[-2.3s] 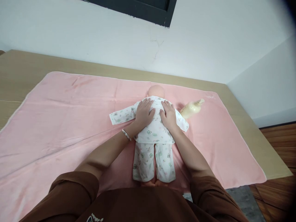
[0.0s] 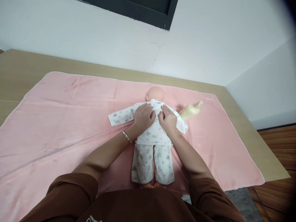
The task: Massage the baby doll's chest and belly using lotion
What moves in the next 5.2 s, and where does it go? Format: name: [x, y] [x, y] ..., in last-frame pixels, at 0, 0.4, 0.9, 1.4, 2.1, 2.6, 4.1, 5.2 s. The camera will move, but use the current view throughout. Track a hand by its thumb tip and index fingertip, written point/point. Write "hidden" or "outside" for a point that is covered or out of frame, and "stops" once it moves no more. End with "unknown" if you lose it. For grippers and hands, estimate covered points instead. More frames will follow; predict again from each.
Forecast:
left hand: [154, 112]/[154, 108] [155, 112]/[156, 106] [152, 110]/[153, 106] [153, 110]/[154, 103] [153, 110]/[154, 104] [153, 110]/[154, 106] [154, 110]/[155, 108] [150, 110]/[152, 101]
right hand: [162, 113]/[160, 107] [162, 113]/[158, 106] [162, 112]/[161, 105] [161, 112]/[161, 103] [161, 113]/[160, 104] [162, 113]/[160, 105] [161, 113]/[158, 106] [154, 115]/[154, 106]

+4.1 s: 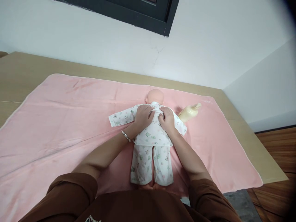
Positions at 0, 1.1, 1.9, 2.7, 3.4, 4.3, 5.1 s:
left hand: [154, 111]/[155, 109] [150, 111]/[152, 103] [153, 109]/[155, 103] [185, 107]/[194, 110] [182, 119]/[194, 113] [148, 99]/[154, 94] [148, 105]/[152, 101]
right hand: [161, 114]/[158, 108] [154, 116]/[153, 107] [160, 119]/[160, 108] [195, 112]/[192, 103] [151, 162]/[165, 133] [169, 123]/[165, 111] [152, 121]/[148, 113]

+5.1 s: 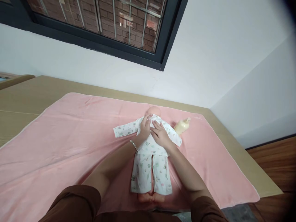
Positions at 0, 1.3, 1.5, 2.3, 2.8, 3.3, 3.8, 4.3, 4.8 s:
baby doll in white patterned pajamas: [152, 147] [153, 146] [153, 148] [155, 141] [154, 143] [153, 146] [152, 148] stops
left hand: [149, 118]/[152, 115] [151, 123]/[154, 119] [152, 123]/[154, 120] [154, 123]/[156, 123] [153, 125]/[156, 122] [155, 124]/[154, 120] [155, 123]/[153, 121] [153, 124]/[152, 118] [153, 125]/[153, 123]
right hand: [152, 132]/[149, 125] [159, 127]/[157, 123] [159, 125]/[158, 122] [160, 124]/[159, 119] [161, 124]/[161, 120] [159, 125]/[158, 120] [159, 125]/[156, 123] [157, 123]/[157, 120] [158, 125]/[156, 123]

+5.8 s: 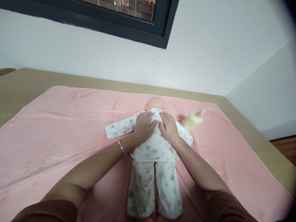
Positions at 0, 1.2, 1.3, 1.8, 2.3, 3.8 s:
right hand: [159, 121]/[159, 113] [161, 122]/[159, 113] [161, 122]/[159, 114] [161, 122]/[160, 114] [162, 123]/[161, 117] [154, 127]/[153, 117]

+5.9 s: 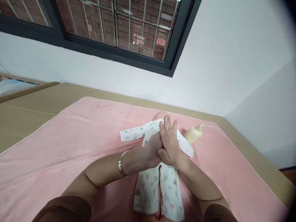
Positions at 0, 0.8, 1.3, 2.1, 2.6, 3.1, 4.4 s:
baby doll in white patterned pajamas: [160, 160] [161, 156] stops
left hand: [166, 127]/[177, 131] [158, 120]/[161, 121] [156, 123]/[160, 122] [158, 125]/[160, 122] [159, 128]/[160, 123] [161, 128]/[163, 126] [161, 129]/[163, 124]
right hand: [158, 150]/[162, 124] [159, 133]/[155, 127] [159, 136]/[154, 128] [160, 136]/[159, 127] [165, 130]/[165, 127] [166, 130]/[163, 125] [167, 131]/[164, 124]

